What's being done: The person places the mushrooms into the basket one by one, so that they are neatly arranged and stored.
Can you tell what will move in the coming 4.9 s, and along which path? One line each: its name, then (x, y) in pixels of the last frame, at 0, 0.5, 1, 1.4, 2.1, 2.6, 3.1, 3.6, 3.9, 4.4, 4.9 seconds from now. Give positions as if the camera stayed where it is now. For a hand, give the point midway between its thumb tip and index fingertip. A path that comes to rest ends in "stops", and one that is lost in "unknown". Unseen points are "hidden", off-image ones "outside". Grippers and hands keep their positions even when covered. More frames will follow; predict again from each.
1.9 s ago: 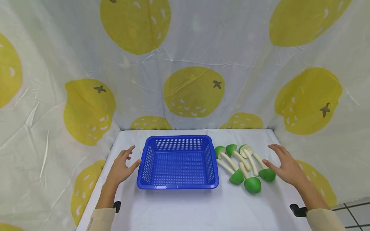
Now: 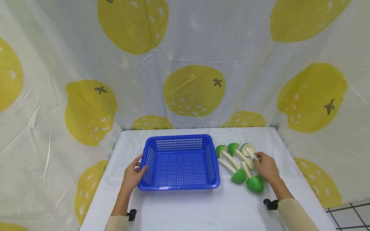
green-capped toy mushroom: (250, 154) (251, 154) (252, 154) (252, 152) (252, 146) (249, 142) (240, 141) (233, 141) (226, 140) (215, 142) (208, 143)
right hand: (260, 158) (260, 160) (261, 162) (262, 160) (259, 155) (256, 150) (247, 150) (238, 149) (232, 148) (221, 149) (214, 151)

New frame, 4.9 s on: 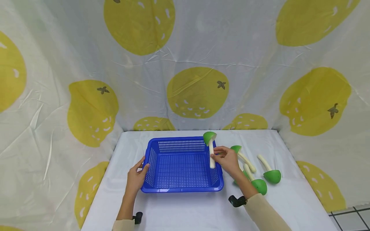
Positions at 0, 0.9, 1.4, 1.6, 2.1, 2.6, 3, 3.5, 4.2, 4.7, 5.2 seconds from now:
green-capped toy mushroom: (211, 145) (199, 146) (191, 149) (188, 149) (183, 150) (178, 154) (174, 156) (170, 160) (170, 163) (168, 166) (166, 168)
right hand: (217, 153) (204, 154) (196, 156) (193, 156) (188, 157) (183, 160) (179, 163) (175, 167) (174, 171) (175, 173) (177, 171)

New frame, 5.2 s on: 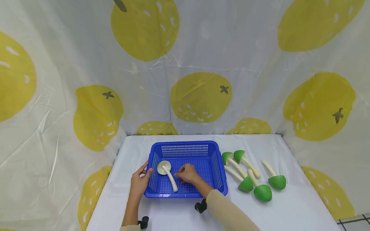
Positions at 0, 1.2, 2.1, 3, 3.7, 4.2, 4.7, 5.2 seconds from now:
right hand: (180, 176) (201, 163) (219, 155) (252, 154) (255, 156) (255, 161) (255, 165) (254, 165)

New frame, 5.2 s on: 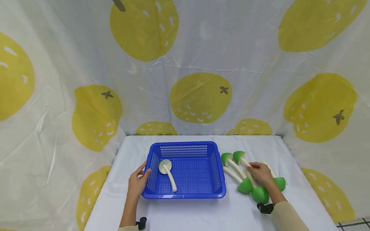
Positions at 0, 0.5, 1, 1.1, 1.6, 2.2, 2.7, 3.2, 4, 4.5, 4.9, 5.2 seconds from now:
green-capped toy mushroom: (245, 161) (246, 159) (247, 154) (247, 154) (243, 151) (235, 148) (228, 148) (220, 148) (207, 149) (197, 151) (192, 155) (189, 158)
right hand: (253, 166) (255, 164) (254, 160) (253, 160) (249, 156) (241, 154) (234, 153) (225, 153) (212, 156) (202, 157) (197, 160) (194, 164)

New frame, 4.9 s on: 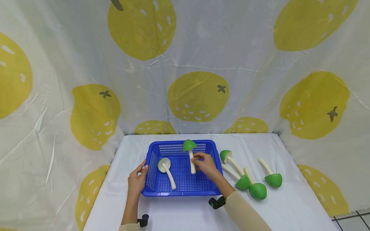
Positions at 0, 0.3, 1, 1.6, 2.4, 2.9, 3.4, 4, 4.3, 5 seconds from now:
green-capped toy mushroom: (191, 153) (188, 157) (185, 160) (187, 163) (187, 164) (187, 165) (187, 165) (179, 168) stops
right hand: (195, 158) (192, 162) (190, 166) (192, 169) (193, 170) (192, 171) (191, 171) (191, 169) (193, 167) (199, 164)

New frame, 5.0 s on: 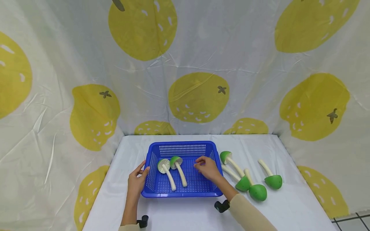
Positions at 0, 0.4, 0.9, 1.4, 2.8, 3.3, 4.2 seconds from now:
right hand: (199, 165) (203, 162) (210, 158) (220, 154) (240, 156) (241, 161) (241, 165)

